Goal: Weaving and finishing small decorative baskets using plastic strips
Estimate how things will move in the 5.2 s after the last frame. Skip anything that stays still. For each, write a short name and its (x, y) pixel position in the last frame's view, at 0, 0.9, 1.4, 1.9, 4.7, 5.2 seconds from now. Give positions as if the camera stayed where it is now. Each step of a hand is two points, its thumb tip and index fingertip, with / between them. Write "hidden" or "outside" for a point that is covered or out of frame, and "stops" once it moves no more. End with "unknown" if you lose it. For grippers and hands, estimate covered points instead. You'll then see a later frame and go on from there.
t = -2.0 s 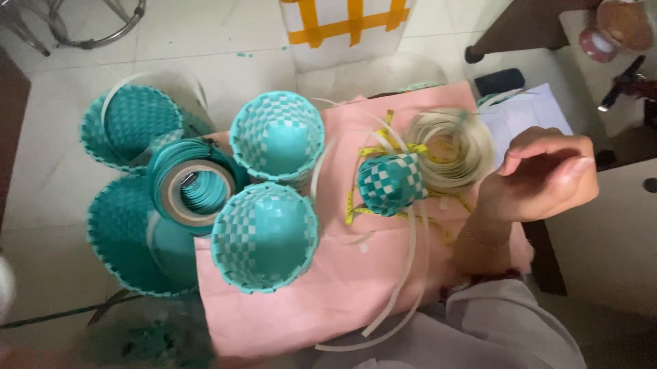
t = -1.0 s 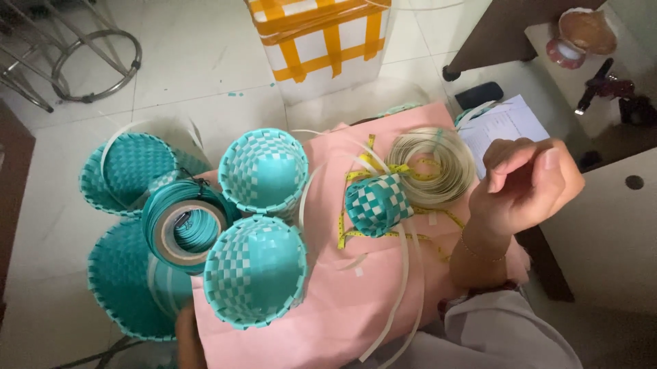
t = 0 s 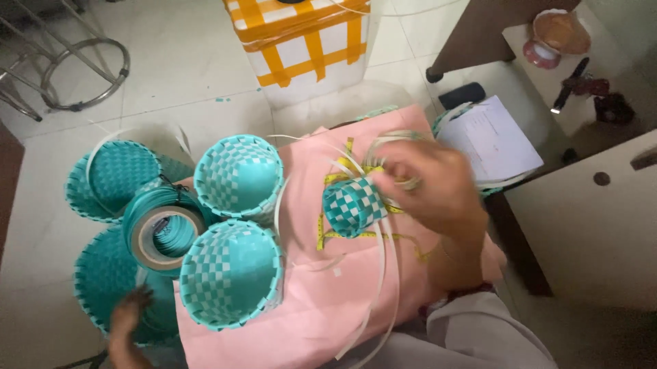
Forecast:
small teal and white woven basket: (354, 206) (386, 157) (396, 124) (455, 129) (491, 129) (504, 124)
white plastic strip: (380, 285) (325, 194) (350, 176) (523, 152) (574, 125) (582, 122)
left hand: (119, 334)/(127, 329) (400, 343)/(409, 337) unknown
right hand: (375, 171)/(377, 153) (404, 141)/(378, 113) (416, 107)/(392, 81) (471, 123)/(459, 88) (502, 121)/(468, 80) (494, 113)/(469, 79)

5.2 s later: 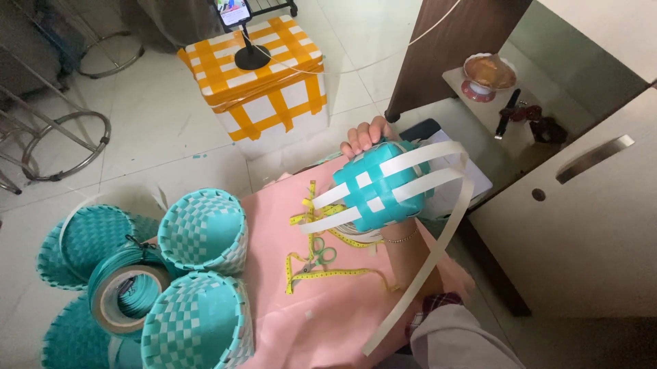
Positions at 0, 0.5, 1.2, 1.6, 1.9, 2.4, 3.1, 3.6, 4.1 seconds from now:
small teal and white woven basket: (379, 186) (345, 173) (324, 177) (310, 184) (297, 185) (296, 197) (258, 259) stops
white plastic strip: (447, 176) (400, 228) (301, 212) (243, 216) (246, 247) (274, 289) (134, 201) (118, 204) (121, 210)
right hand: (401, 167)/(380, 142) (342, 153)/(348, 134) (333, 159)/(335, 142) (331, 164)/(328, 152) (335, 156)/(325, 154) (312, 179)/(306, 161) (304, 214)/(288, 202) (346, 163)/(335, 154) (355, 234)/(323, 216)

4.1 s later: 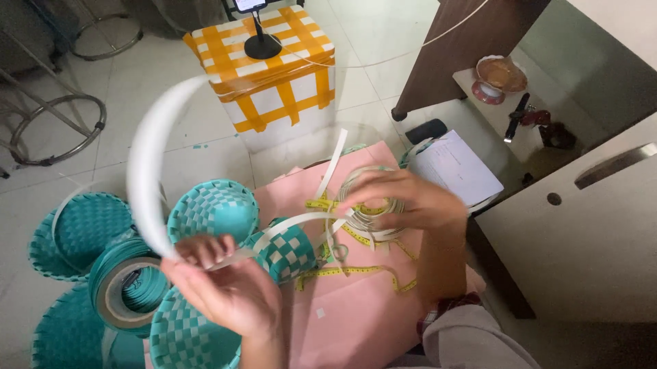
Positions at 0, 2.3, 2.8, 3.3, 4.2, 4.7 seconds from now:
small teal and white woven basket: (284, 252) (284, 288) (295, 213) (337, 148) (350, 158) (349, 155)
white plastic strip: (144, 195) (296, 335) (300, 304) (208, 263) (157, 222) (140, 232)
right hand: (383, 229)/(349, 209) (295, 295)/(302, 266) (315, 213)/(299, 202) (351, 158)/(341, 144) (367, 181)/(358, 157) (362, 176)/(352, 153)

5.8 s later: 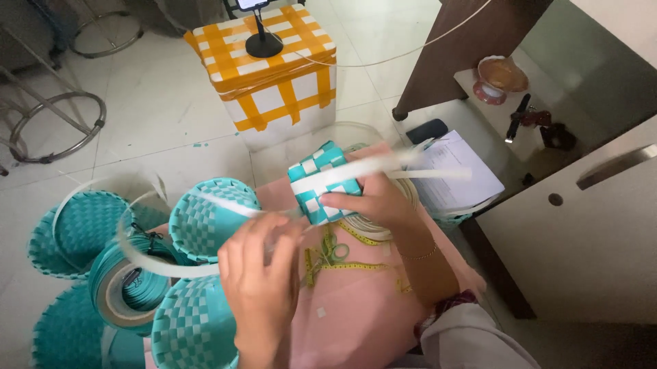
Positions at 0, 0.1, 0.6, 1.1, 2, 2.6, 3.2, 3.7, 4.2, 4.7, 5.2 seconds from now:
white plastic strip: (133, 251) (141, 256) (202, 263) (212, 265) (187, 267) (196, 305) (218, 309) (200, 327) (206, 325) (202, 315) (194, 306)
left hand: (297, 240)/(301, 221) (307, 240)/(306, 225) (304, 229)/(305, 215) (305, 227)/(297, 220) (304, 227)/(301, 218) (304, 233)/(300, 225) (303, 234)/(294, 233) (308, 244)/(291, 234) (297, 248)/(287, 229) (306, 244)/(296, 225) (296, 253)/(290, 230)
right hand: (330, 203)/(327, 178) (323, 206)/(316, 178) (336, 205)/(335, 183) (341, 198)/(335, 172) (335, 195)/(334, 185) (327, 217)/(328, 203) (315, 222)/(325, 211) (317, 214)/(317, 205) (327, 204)/(327, 192) (328, 205)/(334, 196) (330, 196)/(334, 186)

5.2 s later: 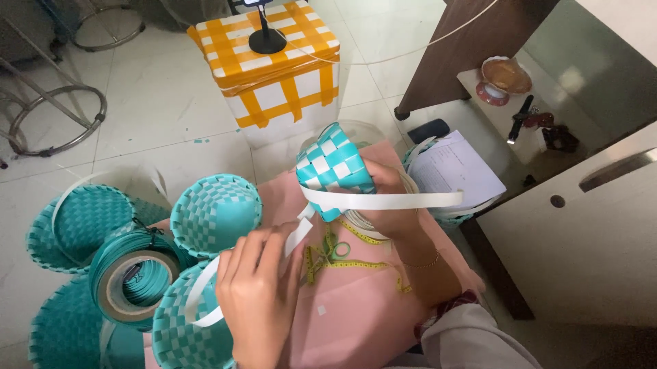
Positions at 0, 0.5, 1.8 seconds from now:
white plastic strip: (194, 302) (197, 269) (199, 246)
left hand: (298, 250)/(292, 226) (305, 236)/(299, 221) (306, 223)/(301, 219)
right hand: (332, 194)/(336, 183) (346, 196)/(339, 179) (343, 195)/(349, 185)

